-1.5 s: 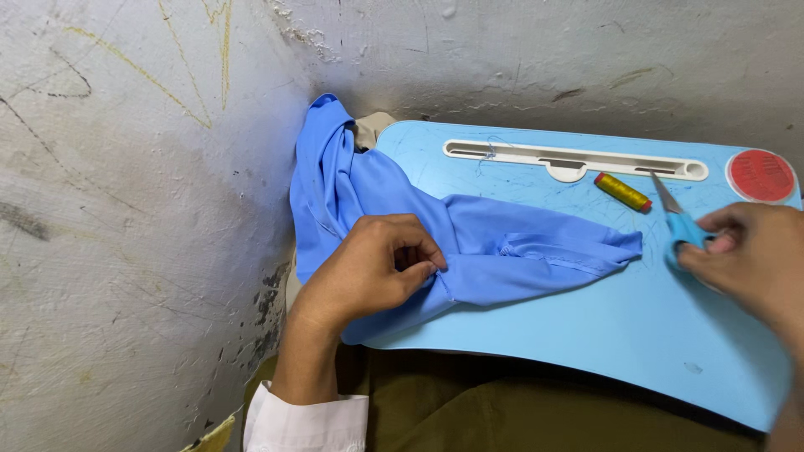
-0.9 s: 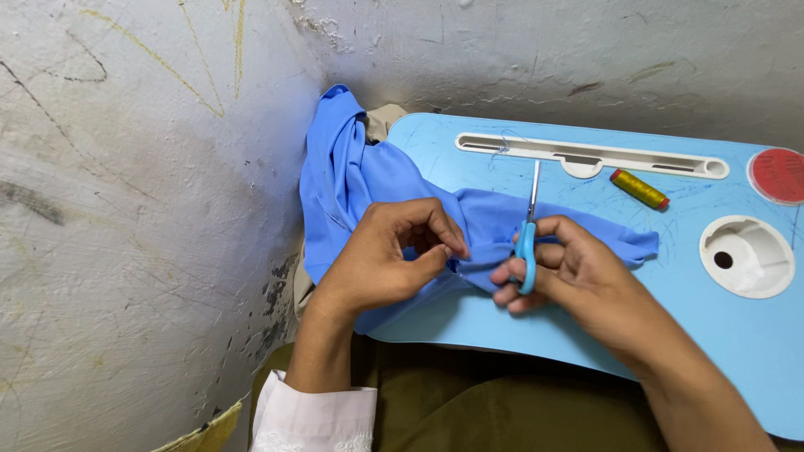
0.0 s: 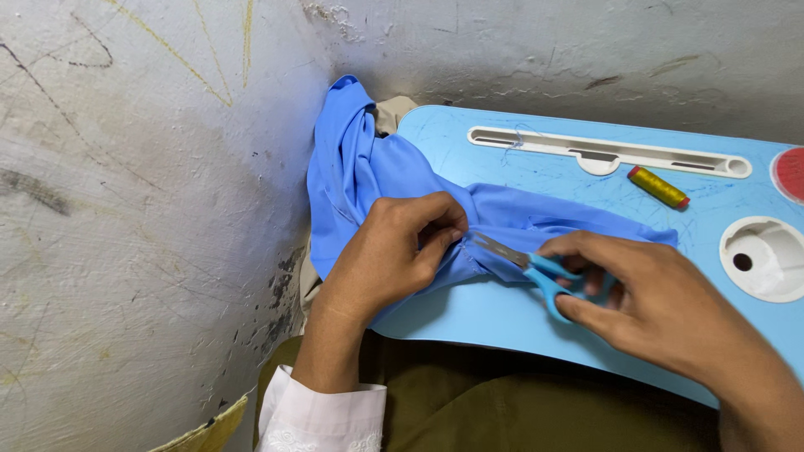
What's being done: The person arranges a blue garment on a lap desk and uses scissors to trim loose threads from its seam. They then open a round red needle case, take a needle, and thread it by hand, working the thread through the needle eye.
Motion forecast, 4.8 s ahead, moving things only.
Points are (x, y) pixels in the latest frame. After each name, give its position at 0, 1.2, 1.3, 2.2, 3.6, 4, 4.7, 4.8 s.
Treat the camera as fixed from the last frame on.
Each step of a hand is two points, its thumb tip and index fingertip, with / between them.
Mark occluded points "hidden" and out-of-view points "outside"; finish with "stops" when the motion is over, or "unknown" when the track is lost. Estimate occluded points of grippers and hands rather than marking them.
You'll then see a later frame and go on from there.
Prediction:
blue-handled scissors: (538, 269) (525, 268) (525, 268) (521, 271) (512, 261) (506, 263) (549, 231) (574, 224)
blue garment: (402, 186) (401, 190) (401, 190) (402, 191) (400, 207) stops
left hand: (456, 233)/(461, 223) (466, 234)/(472, 226) (466, 234)/(471, 227) (475, 244)/(480, 237) (484, 221)/(487, 218) (486, 226)/(492, 221) (440, 174)/(445, 165) (452, 158)/(459, 148)
right hand: (564, 308)/(552, 258) (541, 301)/(535, 257) (542, 301)/(536, 259) (543, 306)/(534, 259) (538, 300)/(533, 246) (531, 303)/(522, 248) (554, 265)/(566, 222) (575, 252)/(592, 214)

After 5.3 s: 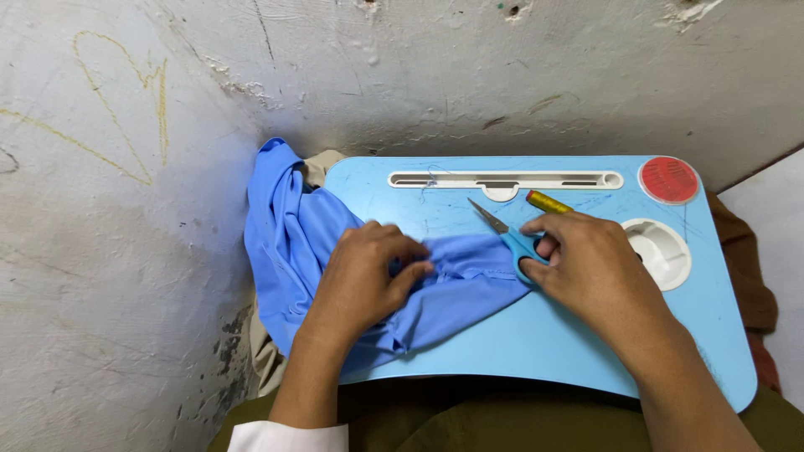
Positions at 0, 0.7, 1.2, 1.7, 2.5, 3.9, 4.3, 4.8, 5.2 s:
blue-handled scissors: (513, 239) (501, 235) (529, 216) (529, 216) (529, 216) (529, 216) (529, 216) (529, 216) hidden
round red needle case: (668, 180) (668, 180) (668, 180) (662, 180) (517, 216) (514, 223) (499, 227) (486, 236) (503, 215)
left hand: (426, 266)/(424, 252) (411, 243)/(415, 227) (442, 204)/(437, 189) (456, 217)/(459, 203) (471, 212)/(496, 211) (462, 195)/(527, 187) (453, 185)/(520, 195) (443, 184)/(509, 212) (443, 196)/(504, 192)
right hand: (520, 268)/(527, 231) (514, 247)/(504, 219) (660, 219)/(689, 154) (641, 212)/(661, 161) (513, 276)/(524, 167) (501, 286)/(536, 189) (491, 286)/(534, 198) (491, 293)/(510, 210) (503, 273)/(534, 186)

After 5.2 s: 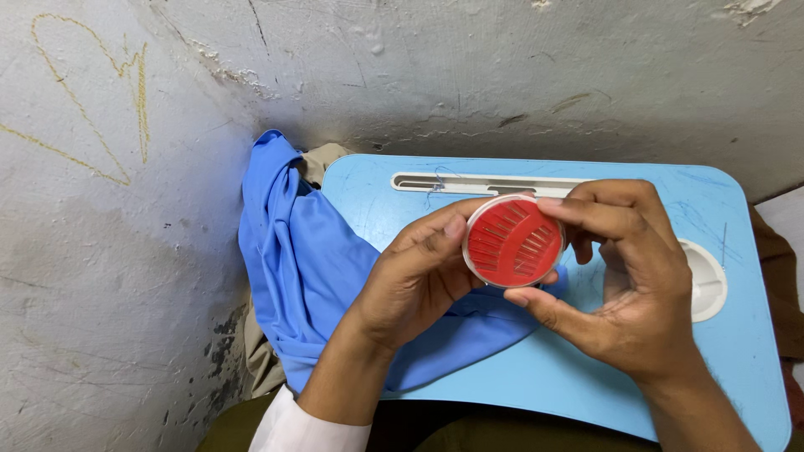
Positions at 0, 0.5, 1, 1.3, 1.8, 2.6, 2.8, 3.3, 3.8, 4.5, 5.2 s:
round red needle case: (513, 241) (504, 251) (497, 266) (496, 271) (506, 258) (493, 275) (491, 276) (483, 278) (482, 284) (482, 269) (479, 244)
left hand: (447, 212)/(516, 206) (431, 206)/(527, 215) (441, 205)/(530, 239) (453, 206)/(522, 243) (443, 207)/(536, 226) (452, 208)/(524, 240) (460, 207)/(521, 245) (470, 212)/(513, 249) (474, 224)/(516, 269) (456, 195)/(508, 249) (467, 249)/(491, 235)
right hand: (509, 299)/(551, 206) (507, 310)/(552, 214) (506, 324)/(540, 228) (508, 328)/(543, 234) (512, 314)/(555, 222) (506, 327)/(530, 239) (505, 329)/(528, 238) (501, 332)/(517, 243) (499, 336)/(509, 246) (498, 317)/(512, 233) (483, 293)/(513, 220)

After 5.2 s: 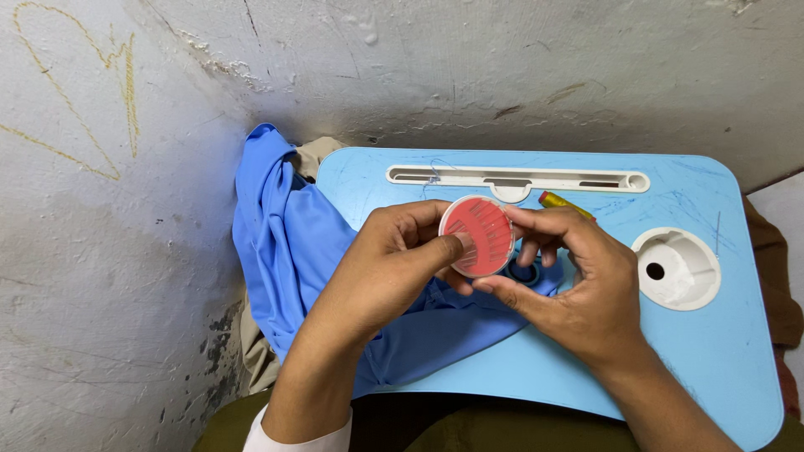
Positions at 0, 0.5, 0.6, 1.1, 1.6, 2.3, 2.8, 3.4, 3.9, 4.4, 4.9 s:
round red needle case: (476, 236) (475, 233) (474, 233) (477, 230) (478, 228) (457, 235) (445, 233) (460, 236) (487, 232) (498, 243) (501, 245)
left hand: (465, 242)/(488, 227) (471, 234)/(487, 238) (470, 233)/(488, 236) (456, 221)/(487, 229) (452, 216)/(480, 212) (452, 232)/(461, 223) (438, 233)/(446, 222) (454, 238)/(460, 227) (479, 234)/(487, 224) (487, 245)/(498, 230) (491, 249)/(500, 236)
right hand: (481, 285)/(510, 212) (486, 283)/(501, 210) (486, 283)/(502, 210) (487, 277)/(499, 207) (486, 273)/(501, 206) (553, 230)/(546, 193) (493, 280)/(499, 258) (531, 240)/(527, 230) (560, 226)/(550, 205) stops

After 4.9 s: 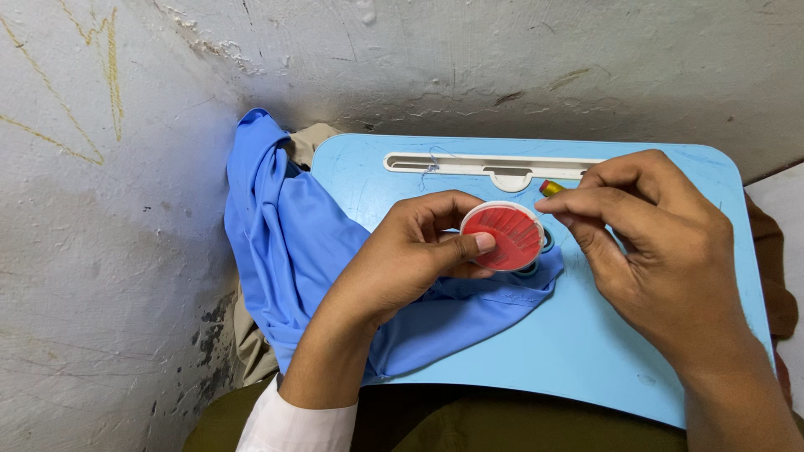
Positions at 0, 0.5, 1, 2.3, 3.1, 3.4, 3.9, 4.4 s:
sewing needle: (543, 217) (534, 221) (532, 226) (535, 228) (541, 232) (535, 238) (536, 240) hidden
left hand: (491, 240)/(499, 226) (489, 238)/(504, 229) (493, 237)/(506, 226) (484, 221)/(506, 220) (486, 224)/(508, 220) (488, 224)/(513, 222) (489, 223)/(513, 222) (472, 208)/(498, 206)
right hand: (558, 219)/(551, 199) (562, 221)/(545, 203) (561, 220)/(552, 210) (558, 230)/(555, 215) (569, 227)/(571, 219) (570, 228)/(567, 224) (562, 236)/(559, 224) (573, 218)/(569, 213)

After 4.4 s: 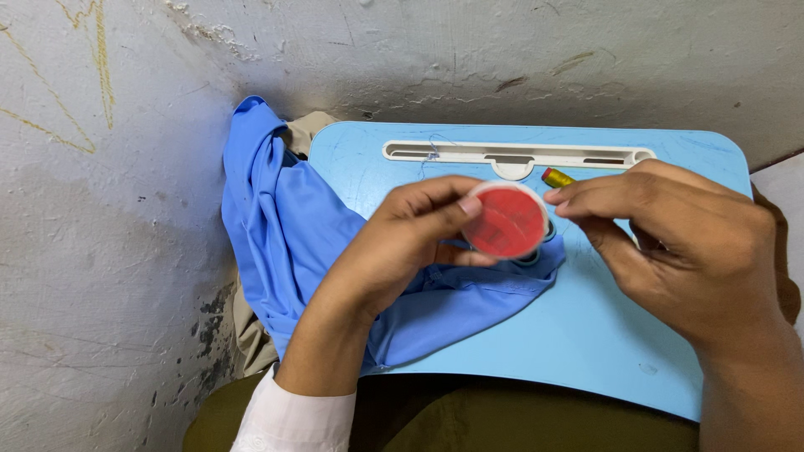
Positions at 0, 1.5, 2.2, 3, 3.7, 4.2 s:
blue-handled scissors: (535, 251) (512, 209) (530, 212) (494, 172) (494, 172) hidden
round red needle case: (504, 221) (415, 253) (418, 186) (409, 173) stops
left hand: (472, 197)/(499, 195) (408, 227)/(425, 240) (390, 176)/(410, 172) (383, 166)/(399, 162) stops
right hand: (575, 206)/(572, 202) (519, 259)/(536, 210) (530, 256)/(566, 215) (490, 219)/(491, 188) (489, 222)/(494, 217) (486, 215)/(497, 212)

